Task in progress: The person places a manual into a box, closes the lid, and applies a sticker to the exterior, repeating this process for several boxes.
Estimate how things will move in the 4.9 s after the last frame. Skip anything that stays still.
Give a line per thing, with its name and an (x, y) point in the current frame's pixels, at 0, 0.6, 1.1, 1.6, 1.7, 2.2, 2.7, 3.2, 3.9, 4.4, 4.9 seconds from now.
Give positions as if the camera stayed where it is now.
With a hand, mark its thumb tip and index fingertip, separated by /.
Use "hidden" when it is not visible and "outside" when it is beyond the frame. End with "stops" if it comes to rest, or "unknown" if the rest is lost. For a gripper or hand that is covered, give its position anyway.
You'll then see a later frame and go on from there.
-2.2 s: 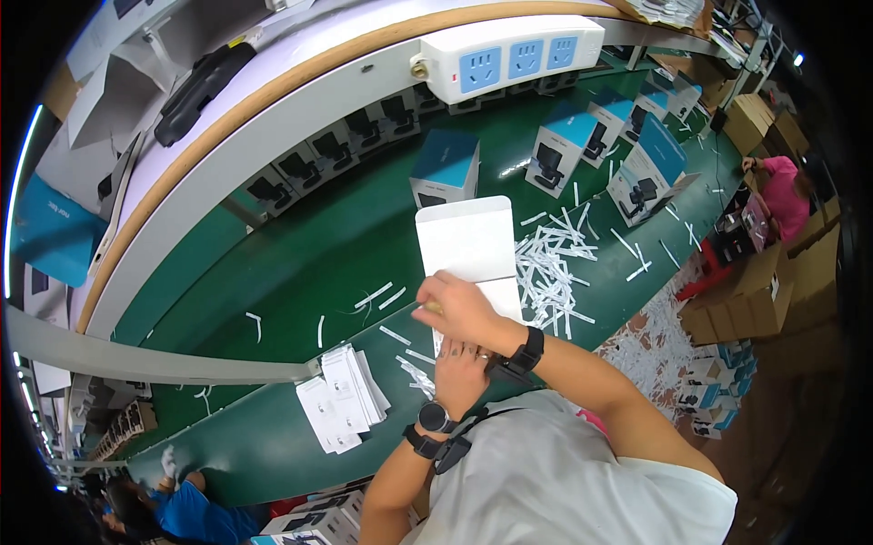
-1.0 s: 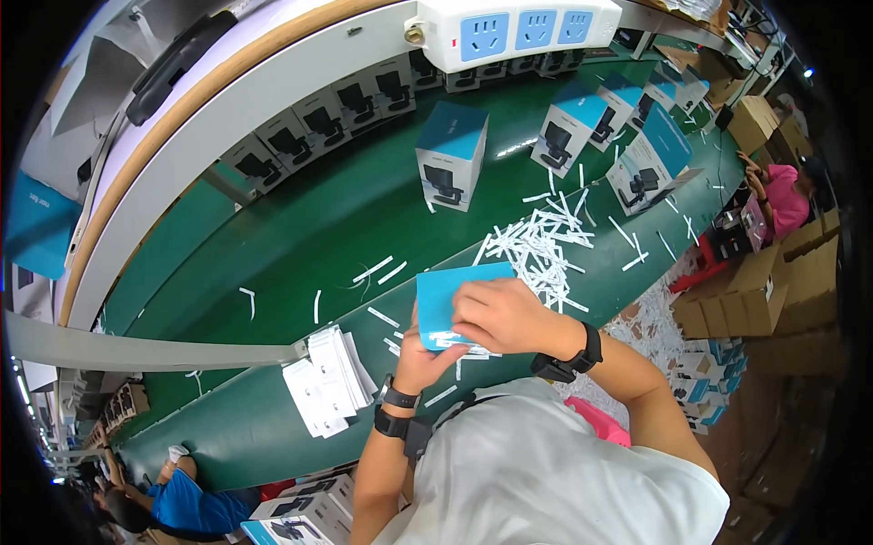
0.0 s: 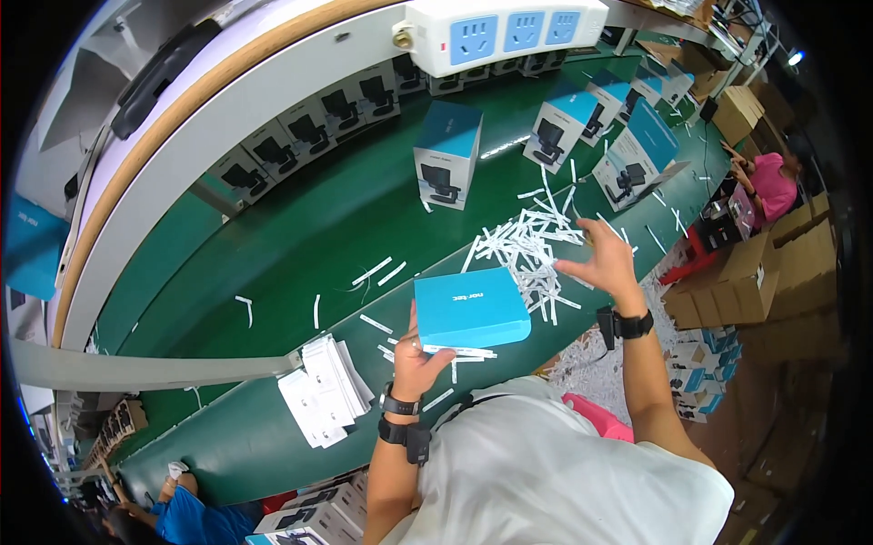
teal and white product box: (471, 311) (467, 307) (447, 326) (477, 300) (450, 304) (474, 304) (479, 313) (483, 309) (499, 303) (488, 309) (476, 245)
small yellow-handled knife: (587, 237) (557, 286) (525, 333) (528, 332) (528, 332) (531, 331) (529, 341) (527, 351) (518, 321) (519, 323) hidden
left hand: (449, 349)/(450, 339) (421, 340)/(429, 320) (465, 331)/(477, 316) (474, 322)/(476, 311) (441, 332)/(423, 321) (446, 363)/(451, 343) (439, 380)/(452, 359) (481, 358)/(478, 314) (472, 354)/(459, 290) (449, 375)/(449, 305) (424, 289)/(402, 232)
right hand: (571, 254)/(576, 236) (510, 322)/(511, 318) (499, 335)/(502, 331) (631, 235)/(636, 203) (602, 235)/(597, 214) (504, 334)/(507, 306) (514, 345)/(508, 328) (510, 348)/(504, 326) (501, 357)/(482, 303) (504, 361)/(483, 309) (526, 314)/(532, 293)

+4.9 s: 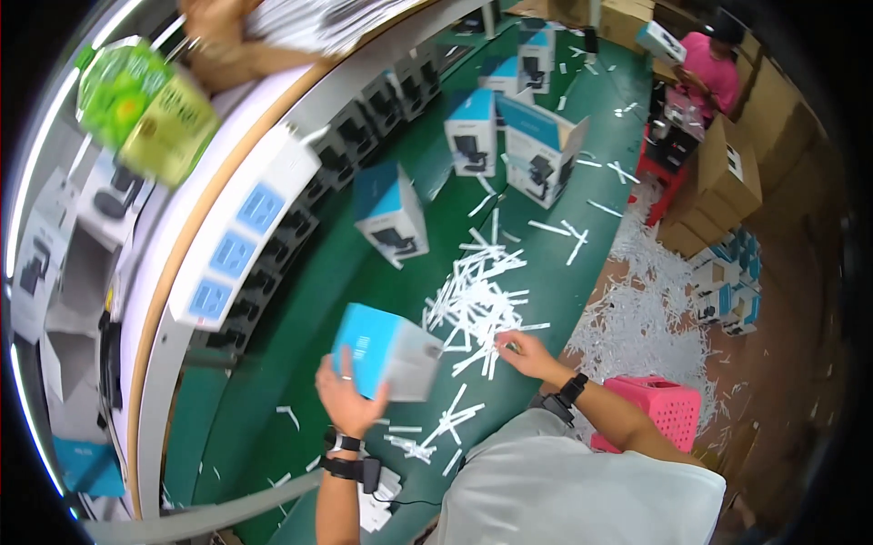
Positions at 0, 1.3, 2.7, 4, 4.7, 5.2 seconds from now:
teal and white product box: (386, 354) (321, 302) stops
teal and white product box: (540, 153) (392, 367) (378, 382) (387, 388) (360, 418) (367, 418)
small yellow-handled knife: hidden (374, 401) (443, 335) (423, 235) (407, 334) (396, 410)
left hand: (386, 384)/(344, 349) (360, 476)/(351, 474) (443, 396)/(418, 371) (441, 375)/(417, 355) (413, 416)/(400, 404) (422, 425)/(406, 408)
right hand: (498, 353)/(496, 331) (359, 408)/(359, 392) (430, 337)/(435, 330) (404, 209)/(396, 207) (388, 413)/(389, 406) (394, 428)/(392, 411)

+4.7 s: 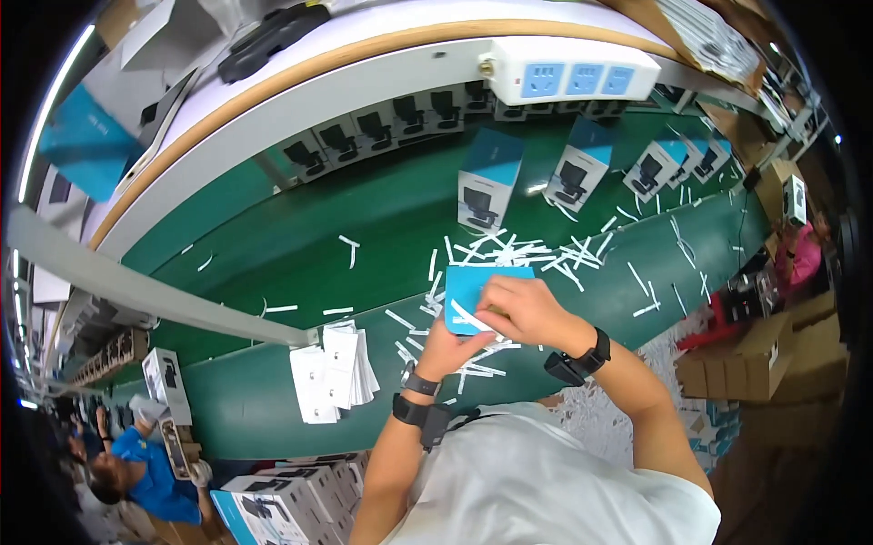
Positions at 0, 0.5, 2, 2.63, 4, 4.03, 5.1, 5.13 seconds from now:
teal and white product box: (483, 297) (487, 301) (493, 292) (491, 294) (468, 302) (466, 304) (427, 205) (427, 205)
small yellow-handled knife: (548, 264) (496, 317) hidden (541, 324) hidden hidden hidden hidden
left hand: (491, 335)/(486, 316) (488, 349)/(484, 324) (478, 334)/(441, 298) (464, 346)/(463, 312) (472, 333)/(451, 277) (465, 337)/(448, 280) (683, 72)/(720, 61) (682, 59)/(715, 43)
right hand: (484, 315)/(491, 309) (481, 331)/(489, 315) (520, 324)/(513, 311) (516, 338)/(516, 318) (498, 335)/(491, 277) (494, 335)/(486, 278) (523, 354)/(530, 349) (522, 354)/(528, 348)

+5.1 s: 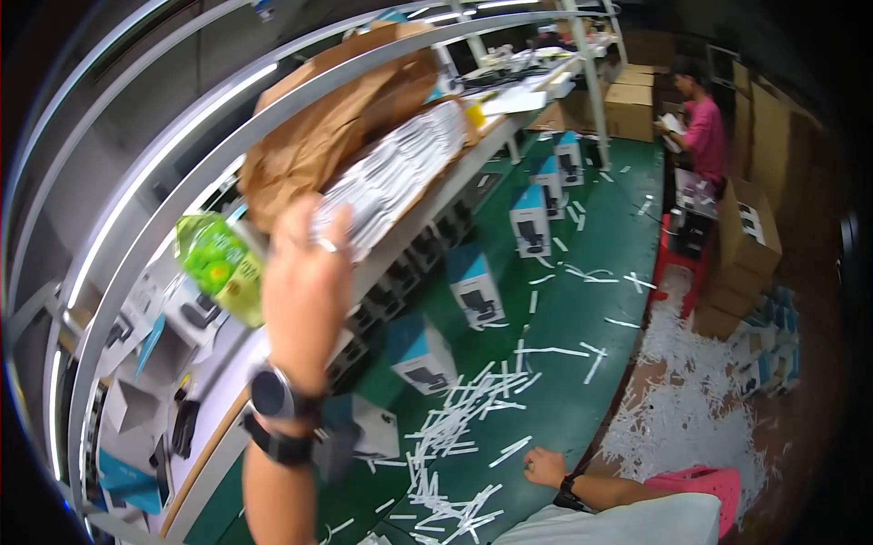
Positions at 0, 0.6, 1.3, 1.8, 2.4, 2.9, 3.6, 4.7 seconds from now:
bundle of white manuals: hidden (354, 205) (315, 243) (427, 485) outside outside outside outside
left hand: (350, 266)/(351, 223) (327, 245)/(345, 165) (306, 275)/(288, 214) (383, 520)/(370, 500) outside outside outside outside
right hand: (527, 470)/(530, 462) (518, 472)/(521, 467) (520, 474)/(524, 469) (535, 455)/(537, 452) (477, 530)/(479, 522) (582, 408)/(594, 401) (527, 490)/(539, 482) (493, 520)/(493, 516)

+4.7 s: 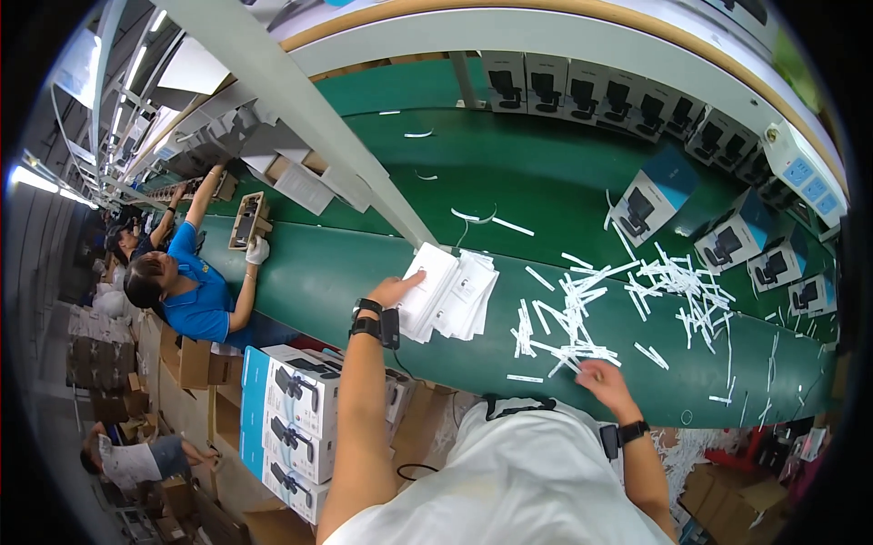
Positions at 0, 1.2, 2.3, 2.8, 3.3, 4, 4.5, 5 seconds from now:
bundle of white manuals: (424, 289) (431, 282) (424, 278) (415, 278) (423, 300) (433, 292) (435, 288) (443, 287)
loose pile of white manuals: (464, 297) (428, 316) (429, 315) (430, 315) (437, 312) (443, 304) (443, 298) (447, 297)
left hand: (426, 274)/(408, 287) (439, 290)/(423, 279) (404, 265)/(393, 256) (392, 269)/(394, 265) (392, 306)/(400, 303) (399, 299)/(403, 294) (397, 299)/(400, 291) (388, 310)/(393, 303)
right hand: (579, 374)/(579, 369) (450, 294)/(448, 290) (458, 307)/(471, 264) (456, 312)/(458, 272) (455, 341)/(465, 302) (480, 292)/(490, 300) (457, 326)/(475, 338) (493, 326)/(492, 316)

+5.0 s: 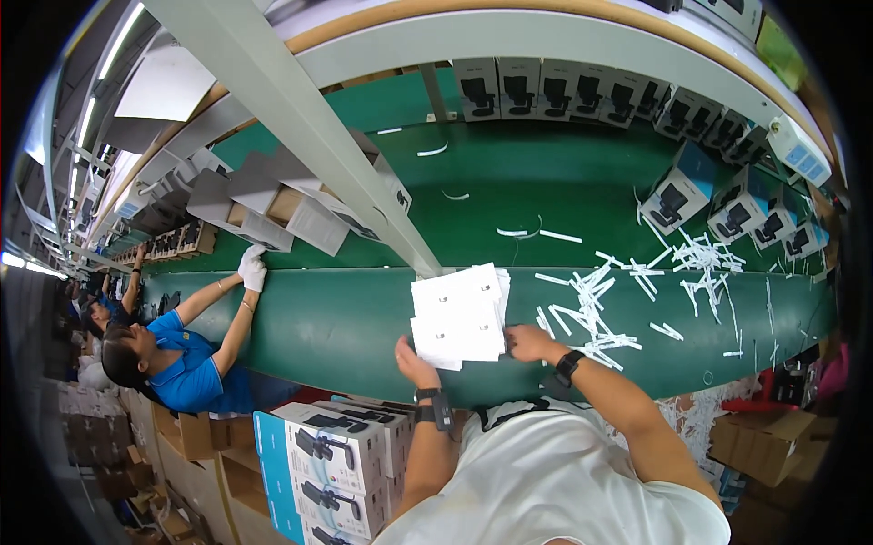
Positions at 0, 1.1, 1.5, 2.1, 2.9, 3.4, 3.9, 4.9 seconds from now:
small yellow-handled knife: hidden hidden hidden hidden hidden (749, 366) (758, 356) (645, 365)
left hand: (400, 347)/(402, 338) (443, 378)/(448, 375) (431, 336)/(437, 320) (471, 388)/(473, 379) (572, 357)/(563, 355) (707, 325)/(712, 313) (749, 360)/(763, 349) (638, 353)/(627, 359)
right hand: (512, 343)/(507, 334) (512, 296)/(502, 282) (498, 312)/(494, 290) (600, 381)/(597, 390) (630, 450)/(624, 453) (754, 352)/(748, 353) (764, 347)/(750, 370) (642, 373)/(641, 351)

